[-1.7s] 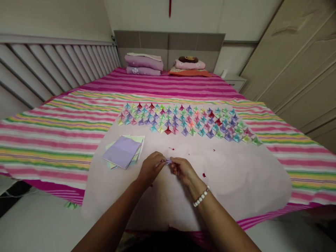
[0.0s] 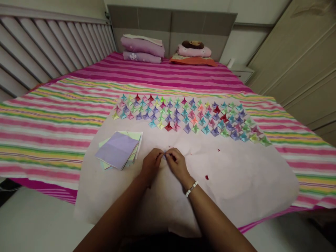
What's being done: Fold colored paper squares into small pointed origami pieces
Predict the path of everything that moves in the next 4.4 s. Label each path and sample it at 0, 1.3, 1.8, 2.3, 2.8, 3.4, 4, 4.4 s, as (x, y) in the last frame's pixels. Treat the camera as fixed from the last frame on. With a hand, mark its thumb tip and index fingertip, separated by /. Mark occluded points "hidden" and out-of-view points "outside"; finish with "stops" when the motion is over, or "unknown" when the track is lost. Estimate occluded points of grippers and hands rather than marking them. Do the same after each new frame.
small purple origami piece: (164, 153) (165, 155) (165, 155) (165, 156) (148, 128) (143, 123) stops
left hand: (162, 155)/(164, 155) (159, 154)/(163, 153) (161, 155)/(164, 152) (159, 159)/(163, 158) (143, 133)/(147, 132) (141, 126)/(142, 127) (122, 138)/(121, 135) (131, 160)/(123, 145)
right hand: (167, 154)/(165, 156) (172, 155)/(170, 155) (174, 156)/(169, 156) (173, 156)/(169, 155) (172, 156)/(171, 147) (172, 156)/(169, 150) stops

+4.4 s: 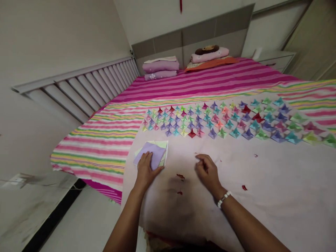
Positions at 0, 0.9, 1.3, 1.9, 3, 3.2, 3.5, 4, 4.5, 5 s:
lavender paper square: (151, 154) (148, 152) (150, 152) (149, 154) (133, 150) stops
stack of colored paper squares: (153, 155) (153, 155) (154, 155) (150, 157) (134, 154) stops
left hand: (161, 166)/(153, 152) (150, 160)/(151, 154) (156, 157)/(155, 153) (164, 163)/(160, 150) (149, 154)/(142, 147) (147, 154)/(138, 148) (146, 155)/(138, 149) (147, 160)/(139, 150) (143, 159)/(139, 151) (141, 155)/(140, 151)

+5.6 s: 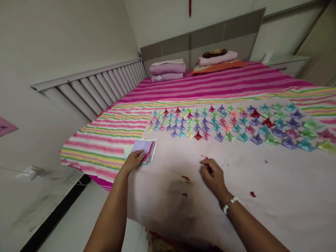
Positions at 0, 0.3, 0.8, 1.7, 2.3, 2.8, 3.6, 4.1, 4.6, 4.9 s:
lavender paper square: (141, 148) (142, 149) (142, 148) (144, 150) (142, 150) (141, 152) (142, 151) (142, 151) (140, 148) (124, 142)
left hand: (147, 153)/(145, 151) (149, 159)/(144, 150) (147, 156)/(145, 151) (147, 148)/(144, 148) (154, 148)/(147, 146) (151, 146)/(147, 148) (144, 159)/(143, 152) (146, 164)/(146, 156) (141, 156)/(142, 158) (120, 145)/(122, 152)

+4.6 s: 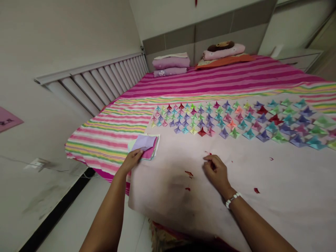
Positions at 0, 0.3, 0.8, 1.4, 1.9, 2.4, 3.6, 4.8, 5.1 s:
lavender paper square: (143, 143) (128, 137) (158, 151) (201, 181) (209, 195) (207, 165) (196, 177) (203, 173) (207, 179)
left hand: (145, 151)/(145, 153) (123, 140)/(125, 147) (144, 147)/(147, 145) (198, 171)/(197, 163) (211, 193)/(206, 191) (197, 174)/(201, 164) (203, 180)/(202, 176) (205, 180)/(201, 176) (203, 180)/(193, 177)
right hand: (206, 162)/(204, 160) (206, 162)/(203, 160) (205, 159)/(204, 160) (203, 179)/(201, 175) (216, 179)/(219, 180) (218, 174)/(219, 170) (209, 190)/(201, 186) (208, 181)/(213, 185) (206, 182)/(204, 175)

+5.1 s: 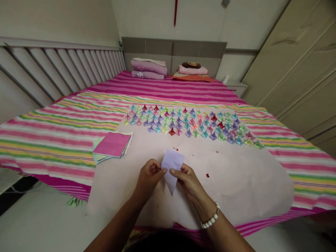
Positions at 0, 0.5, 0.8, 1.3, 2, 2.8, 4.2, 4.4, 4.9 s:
lavender paper square: (172, 168) (174, 170) (174, 171) (174, 180) (168, 176) (170, 175) (170, 179) (170, 178) (170, 164)
left hand: (168, 169)/(160, 168) (169, 172)/(169, 161) (169, 173)/(171, 166) (170, 174)/(169, 174) (166, 165)/(169, 175) (166, 166)/(168, 174) (168, 176)/(171, 165) (167, 176)/(172, 167) (159, 159)/(169, 161)
right hand: (170, 170)/(169, 165) (178, 162)/(173, 162) (178, 163)/(176, 164) (175, 174)/(176, 170) (179, 164)/(174, 161) (175, 171)/(172, 163) (174, 174)/(167, 170) (176, 174)/(171, 170) (177, 170)/(173, 163)

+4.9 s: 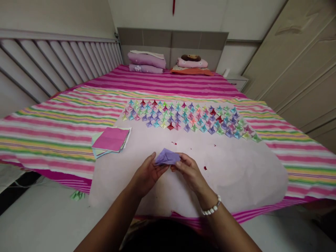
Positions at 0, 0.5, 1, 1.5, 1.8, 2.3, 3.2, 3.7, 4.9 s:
lavender paper square: (167, 157) (169, 161) (169, 161) (168, 163) (169, 163) (169, 163) (167, 165) (168, 166) (170, 162)
left hand: (157, 153)/(167, 155) (171, 168)/(171, 163) (168, 166)/(161, 150) (167, 167)/(163, 161) (165, 170)/(165, 167) (167, 171)/(173, 165) (167, 167)/(170, 161) (169, 171)/(170, 161) (169, 168)/(173, 163)
right hand: (175, 162)/(171, 156) (171, 164)/(174, 167) (167, 170)/(169, 171) (166, 171)/(167, 171) (168, 171)/(169, 173) (169, 167)/(167, 170) (173, 160)/(173, 168) (167, 172)/(170, 168) (169, 165)/(173, 151)

